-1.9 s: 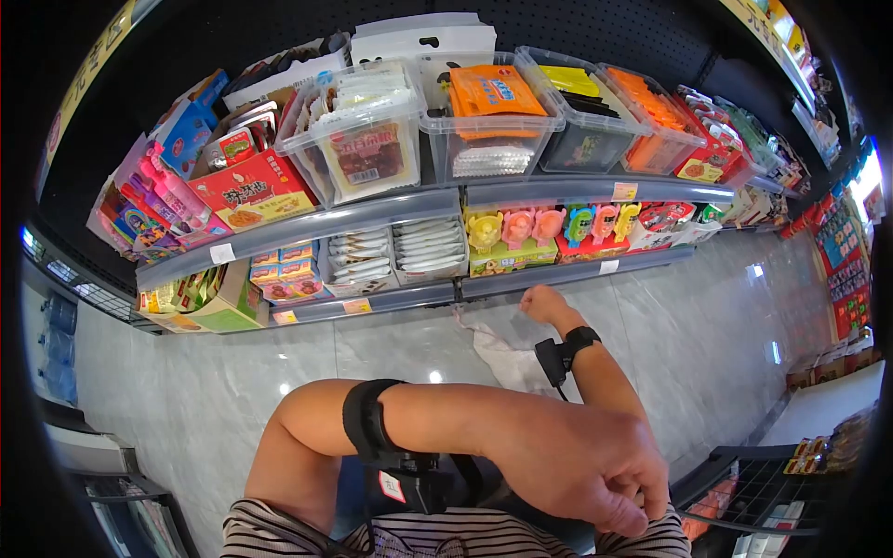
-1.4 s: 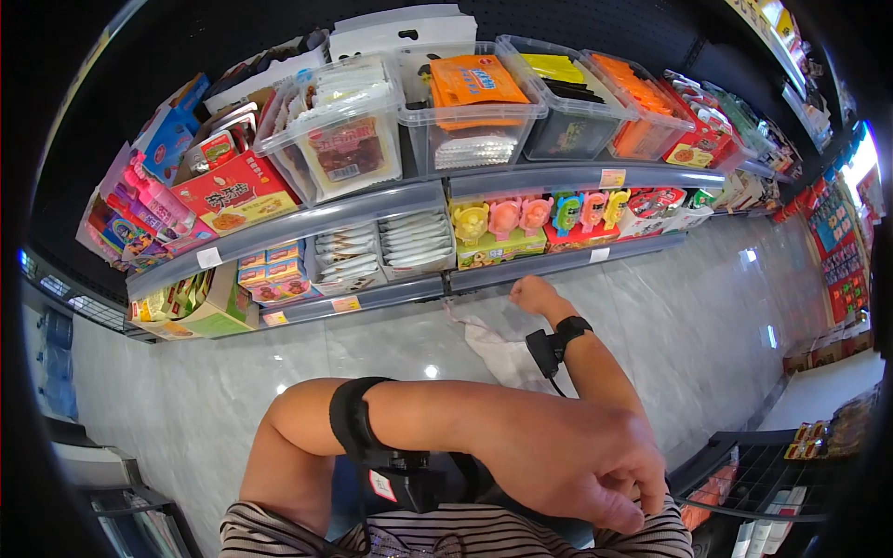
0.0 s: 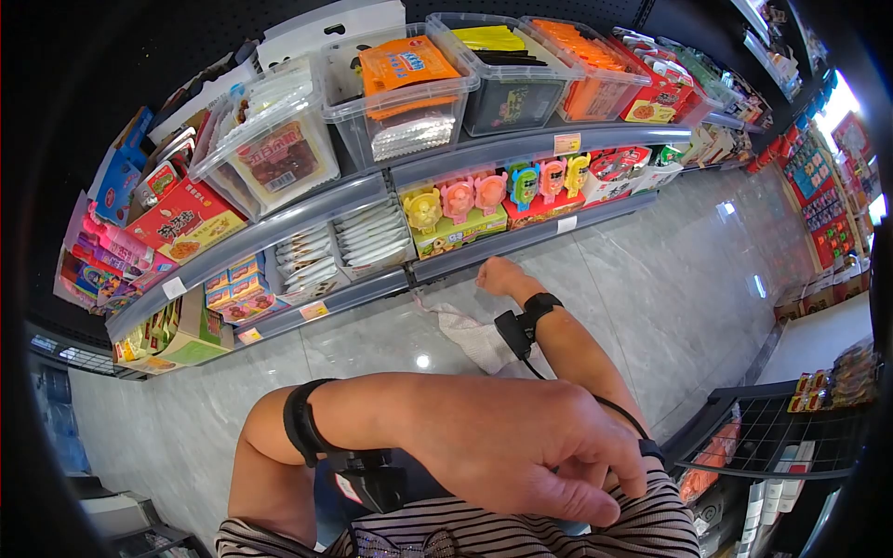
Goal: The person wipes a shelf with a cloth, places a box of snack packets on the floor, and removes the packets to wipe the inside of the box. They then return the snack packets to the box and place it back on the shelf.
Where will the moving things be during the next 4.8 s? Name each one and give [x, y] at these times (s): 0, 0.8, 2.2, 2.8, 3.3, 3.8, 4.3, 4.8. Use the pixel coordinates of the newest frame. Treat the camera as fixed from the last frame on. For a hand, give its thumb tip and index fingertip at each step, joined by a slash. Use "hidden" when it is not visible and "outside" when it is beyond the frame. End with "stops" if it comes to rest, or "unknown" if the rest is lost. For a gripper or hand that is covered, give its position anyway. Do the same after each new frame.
left hand: [602, 517]/[643, 485] [624, 513]/[637, 490] unknown

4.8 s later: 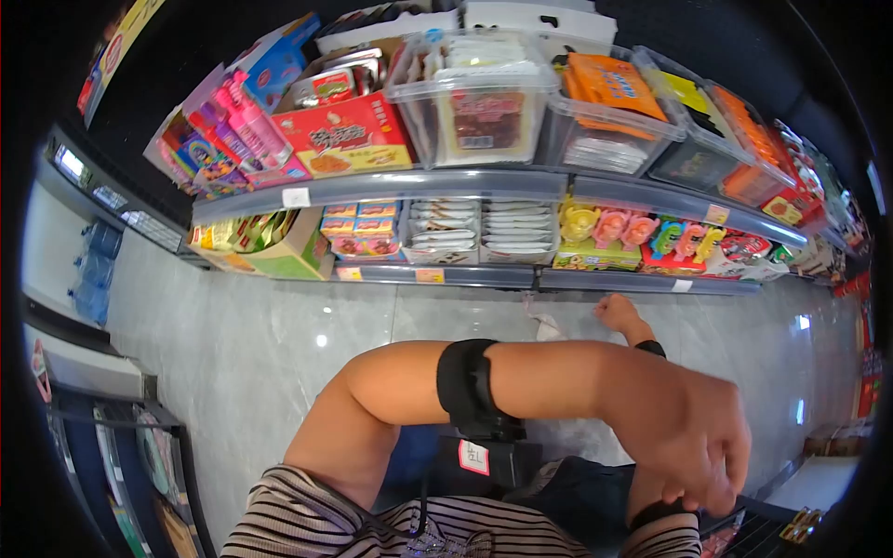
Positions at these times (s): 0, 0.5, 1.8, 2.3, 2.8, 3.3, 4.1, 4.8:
white cleaning cloth: [550, 329] [550, 329] [550, 329] [554, 349] [555, 365] [571, 342] [612, 269] [676, 253]
left hand: [715, 501]/[710, 494] [737, 325]/[730, 336] [668, 153]/[684, 180] [689, 214]/[697, 219] [644, 178]/[659, 189] [642, 184]/[660, 199] [664, 209]/[661, 230] [667, 266]/[660, 250]
right hand: [595, 313]/[598, 312] [597, 310]/[600, 308] [595, 309]/[599, 310] [561, 356]/[565, 332] [553, 347]/[558, 342] [636, 291]/[636, 295] [628, 229]/[625, 234] [708, 222]/[697, 226]

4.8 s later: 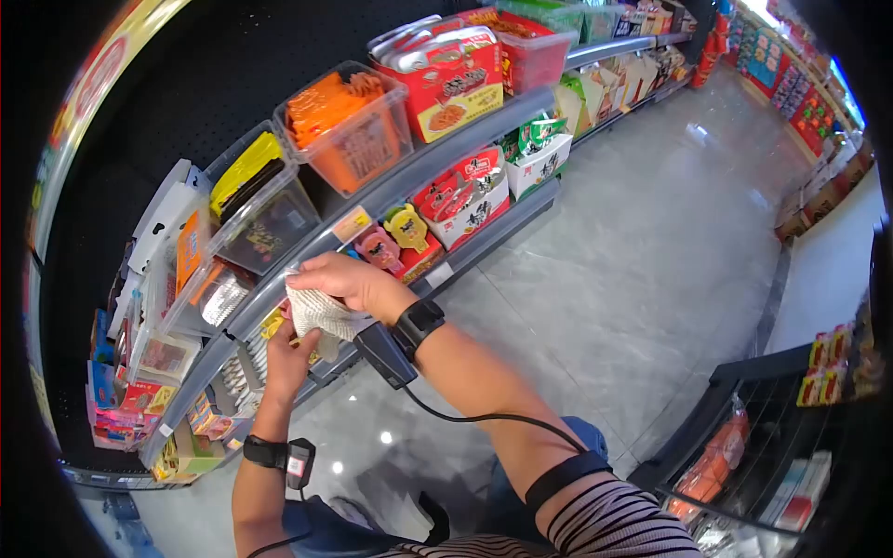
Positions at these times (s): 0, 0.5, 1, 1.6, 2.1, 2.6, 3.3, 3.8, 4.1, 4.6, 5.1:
white cleaning cloth: [321, 311] [416, 294] [505, 263] [527, 253] [546, 267] [540, 266] [494, 260] [523, 252] [530, 268] [529, 286] [544, 287]
white box of green snack packets: [537, 155] [537, 155] [537, 155] [537, 155] [537, 155] [537, 155] [533, 155] [535, 152] [555, 155] [607, 217] [591, 240]
left hand: [317, 332]/[310, 321] [368, 270]/[371, 268] [480, 269]/[480, 234] [529, 254]/[513, 241] [548, 256]/[547, 257] [540, 250]/[538, 249] [470, 257]/[476, 248] [499, 247]/[496, 243] [519, 260]/[518, 254] [515, 282]/[514, 272] [530, 279]/[513, 274]
right hand: [291, 281]/[293, 290] [346, 225]/[355, 216] [474, 242]/[460, 231] [521, 239]/[520, 237] [544, 165]/[548, 171] [540, 156]/[557, 166] [531, 148]/[535, 165] [547, 157]/[542, 161] [574, 182]/[575, 178] [633, 239]/[628, 238] [603, 272]/[593, 279]

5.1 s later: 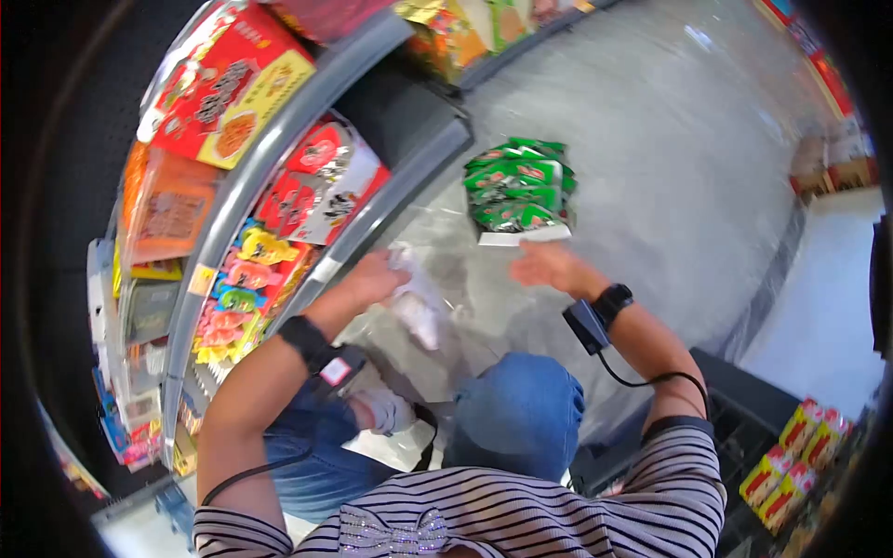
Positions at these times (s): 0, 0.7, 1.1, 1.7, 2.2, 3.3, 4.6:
white cleaning cloth: [414, 299] [457, 288] stops
bunch of green-and-white snack packets: hidden hidden hidden [518, 205] [497, 208] [558, 169] [488, 196]
left hand: [408, 278]/[397, 266] [504, 193]/[497, 178] [501, 212]/[495, 202] [459, 203]/[451, 197] [452, 160]/[458, 165] [475, 183]/[471, 183] [451, 142]/[443, 140]
right hand: [523, 248]/[514, 252] [600, 109]/[591, 110] [566, 187]/[564, 177] [530, 213]/[545, 205] [519, 184]/[521, 167] [556, 133]/[555, 134] [483, 162]/[478, 156]

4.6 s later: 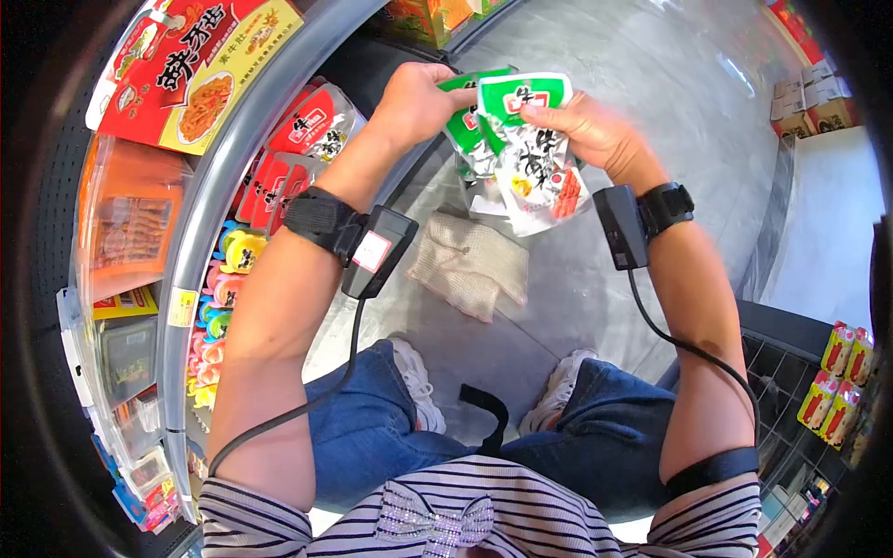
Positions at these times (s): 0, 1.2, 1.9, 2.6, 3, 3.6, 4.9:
bunch of green-and-white snack packets: [527, 151] [520, 116] [507, 120] [536, 104] [593, 154] [626, 194] [618, 227]
left hand: [474, 94]/[461, 96] [464, 67]/[495, 80] [451, 57]/[491, 72] [555, 106]/[549, 80] [609, 167]/[594, 137] [532, 222]/[522, 193] [541, 241]/[538, 225]
right hand: [527, 109]/[511, 106] [546, 66]/[534, 67] [501, 76]/[498, 70] [549, 53]/[546, 55] [592, 137]/[567, 136] [624, 184]/[618, 180] [623, 185]/[634, 174]

